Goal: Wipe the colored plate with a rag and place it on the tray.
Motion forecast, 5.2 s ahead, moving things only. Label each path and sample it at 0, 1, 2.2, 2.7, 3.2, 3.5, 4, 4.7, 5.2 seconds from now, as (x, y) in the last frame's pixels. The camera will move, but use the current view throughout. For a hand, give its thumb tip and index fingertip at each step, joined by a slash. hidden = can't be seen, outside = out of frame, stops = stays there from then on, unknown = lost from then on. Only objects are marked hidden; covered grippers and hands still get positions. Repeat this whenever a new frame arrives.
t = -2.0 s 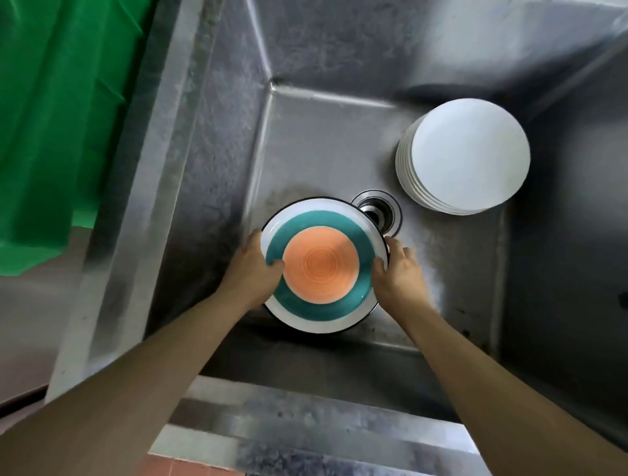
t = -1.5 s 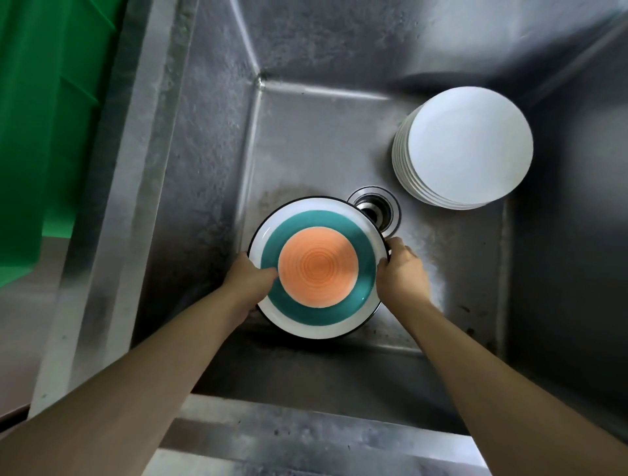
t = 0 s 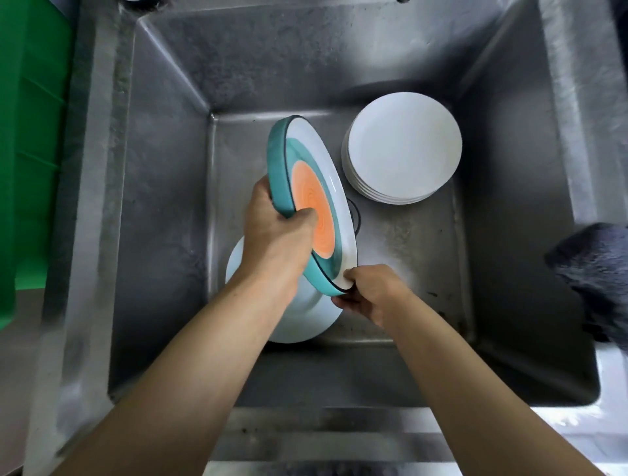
teal and orange plate: (312, 207) (413, 264) (594, 255) (508, 334) hidden hidden hidden hidden hidden
dark gray rag: (596, 278) outside outside outside outside outside hidden hidden (437, 213)
left hand: (303, 220)/(295, 190) (331, 297)/(336, 255) (446, 277)/(456, 187) (387, 202)/(366, 236) unknown
right hand: (345, 280)/(339, 280) outside outside outside outside unknown

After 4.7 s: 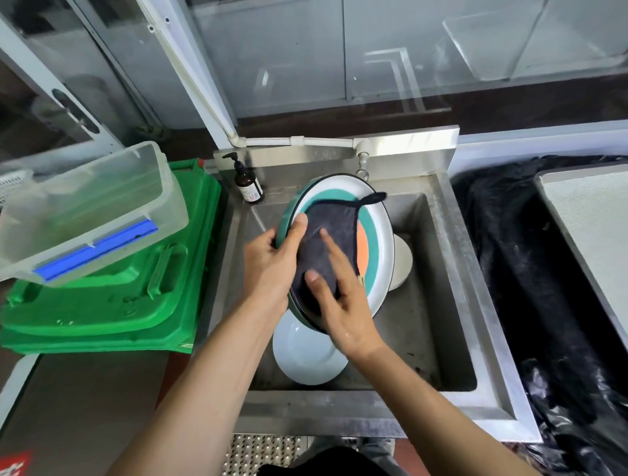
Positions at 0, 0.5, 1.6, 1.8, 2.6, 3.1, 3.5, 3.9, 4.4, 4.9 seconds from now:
teal and orange plate: (337, 253) (330, 255) (341, 270) (340, 269) (323, 244) (322, 233) (326, 240) (328, 241) (327, 253) (318, 230)
dark gray rag: (327, 253) (365, 283) (354, 220) (331, 229) (329, 249) (333, 294) (364, 264) (361, 196) (378, 195) (351, 166)
left hand: (303, 212)/(307, 225) (305, 220)/(307, 233) (307, 229)/(311, 234) (304, 229)/(310, 238) (296, 211)/(300, 220) (291, 203)/(293, 208) (296, 211)/(297, 208) (286, 216)/(290, 212) (276, 224)/(274, 231) (305, 155)/(299, 162)
right hand: (308, 277)/(315, 241) (361, 290)/(361, 289) (330, 230)/(351, 195) (328, 234)/(341, 202) (331, 250)/(338, 229) (335, 301)/(326, 286) (366, 260)/(377, 240) (366, 194)/(376, 163) (368, 198)/(374, 177) (341, 181)/(354, 139)

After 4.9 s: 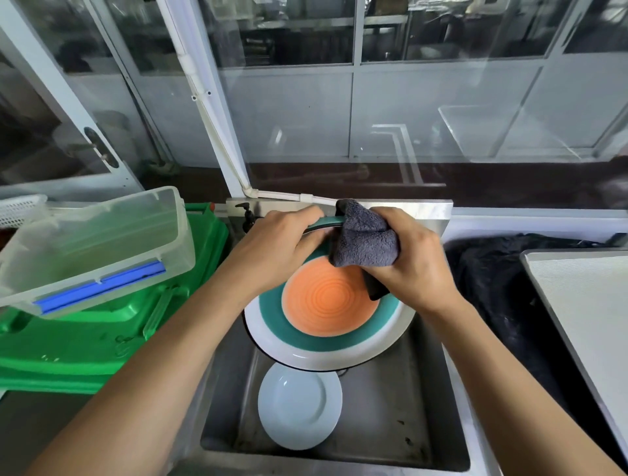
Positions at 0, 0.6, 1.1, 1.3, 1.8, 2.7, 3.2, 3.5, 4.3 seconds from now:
teal and orange plate: (330, 296) (337, 290) (336, 295) (337, 294) (324, 301) (332, 300) (324, 317) (337, 292) (328, 333)
dark gray rag: (363, 241) (400, 248) (361, 241) (373, 242) (376, 248) (401, 262) (361, 260) (412, 252) (372, 275)
left hand: (324, 229)/(318, 234) (293, 235)/(292, 243) (318, 235)/(308, 240) (314, 235)/(299, 246) (282, 249)/(277, 262) (279, 255)/(286, 262) (321, 248)/(307, 253) (286, 239)/(281, 247) (329, 260)/(303, 265)
right hand: (353, 254)/(367, 219) (386, 254)/(398, 234) (351, 253)/(363, 213) (370, 250)/(378, 218) (363, 257)/(373, 233) (385, 263)/(396, 244) (353, 271)/(358, 231) (396, 257)/(405, 245) (365, 288)/(372, 252)

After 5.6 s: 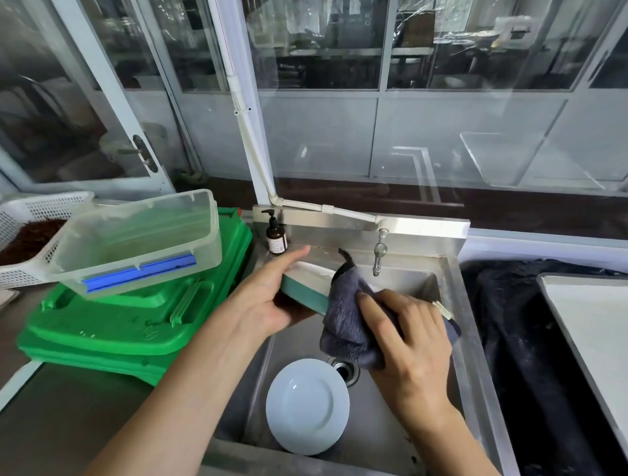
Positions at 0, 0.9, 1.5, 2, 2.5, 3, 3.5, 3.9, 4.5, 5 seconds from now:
teal and orange plate: (329, 292) (334, 298) (331, 326) (334, 321) (337, 322) (337, 318) (332, 310) (327, 288) (336, 297) (335, 306)
dark gray rag: (365, 316) (434, 272) (356, 258) (336, 267) (358, 267) (361, 269) (353, 283) (334, 331) (379, 274) (352, 284)
left hand: (322, 258)/(319, 266) (306, 300)/(310, 280) (319, 329)/(321, 313) (319, 326)/(324, 308) (312, 329)/(314, 309) (319, 325)/(317, 308) (311, 312)/(317, 296) (304, 296)/(305, 282) (324, 316)/(328, 292) (322, 322)/(320, 307)
right hand: (371, 315)/(367, 291) (438, 258)/(447, 250) (340, 280)/(335, 249) (313, 285)/(321, 241) (355, 273)/(368, 247) (349, 277)/(358, 256) (349, 296)/(337, 298) (329, 372)/(334, 325) (365, 295)/(368, 273) (346, 303)/(351, 271)

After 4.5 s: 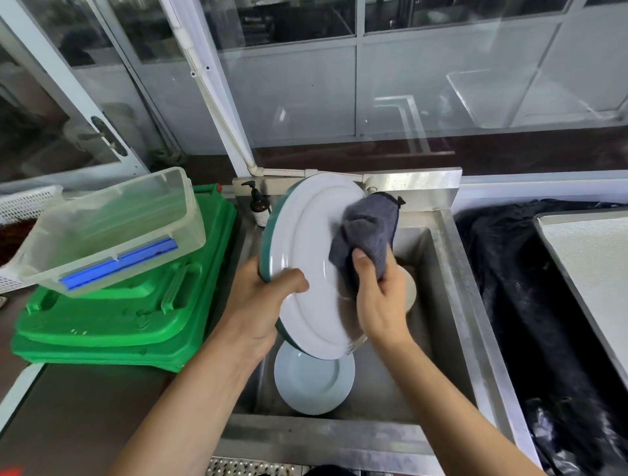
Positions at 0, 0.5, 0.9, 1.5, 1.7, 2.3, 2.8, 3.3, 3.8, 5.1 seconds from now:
teal and orange plate: (320, 266) (324, 276) (332, 288) (313, 269) (314, 261) (331, 276) (366, 321) (374, 320) (378, 319) (419, 317)
dark gray rag: (365, 236) (338, 250) (314, 236) (361, 306) (319, 303) (387, 315) (497, 330) (490, 368) (495, 389) (495, 389)
left hand: (309, 288)/(312, 262) (308, 294)/(306, 278) (314, 298)/(316, 282) (299, 282)/(298, 266) (299, 271)/(295, 262) (322, 301)/(325, 278) (379, 336)/(378, 317) (402, 343)/(402, 311) (401, 394)/(451, 346) (376, 298)/(369, 268)
right hand: (353, 260)/(356, 236) (333, 270)/(336, 235) (306, 253)/(304, 209) (359, 308)/(350, 306) (310, 323)/(321, 282) (389, 316)/(384, 301) (485, 338)/(499, 336) (479, 375)/(484, 361) (458, 302)/(459, 313) (524, 331)/(508, 335)

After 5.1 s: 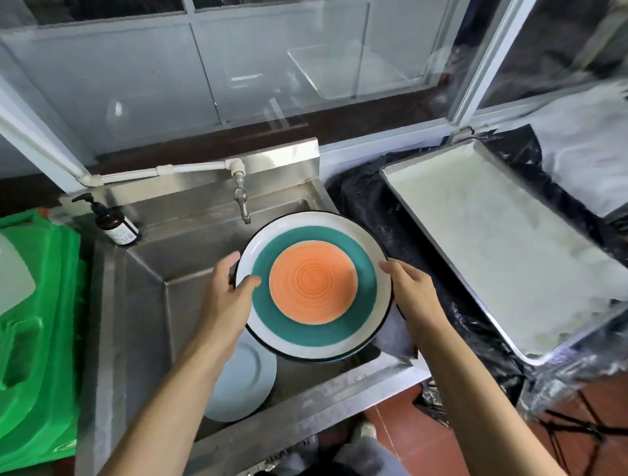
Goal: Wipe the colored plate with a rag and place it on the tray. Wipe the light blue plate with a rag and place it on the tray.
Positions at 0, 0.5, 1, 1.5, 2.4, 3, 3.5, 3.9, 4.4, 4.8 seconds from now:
teal and orange plate: (313, 284) (401, 279) (491, 287) (492, 287) (499, 281) (499, 281) (499, 281) hidden hidden hidden
left hand: (256, 281)/(243, 254) (381, 258)/(373, 235) (511, 264)/(499, 242) (501, 269)/(496, 255) (485, 266)/(497, 253) (379, 308)/(388, 289) (248, 365)/(258, 344) (197, 395)/(203, 376) (206, 378)/(194, 361) (210, 388)/(192, 378)
right hand: (382, 266)/(373, 273) (507, 277)/(493, 276) (615, 284)/(600, 277) (590, 275)/(587, 280) (531, 261)/(525, 248) (421, 282)/(409, 270) (306, 334)/(297, 322) (272, 348)/(260, 341) (265, 336)/(262, 330) (265, 348)/(265, 338)

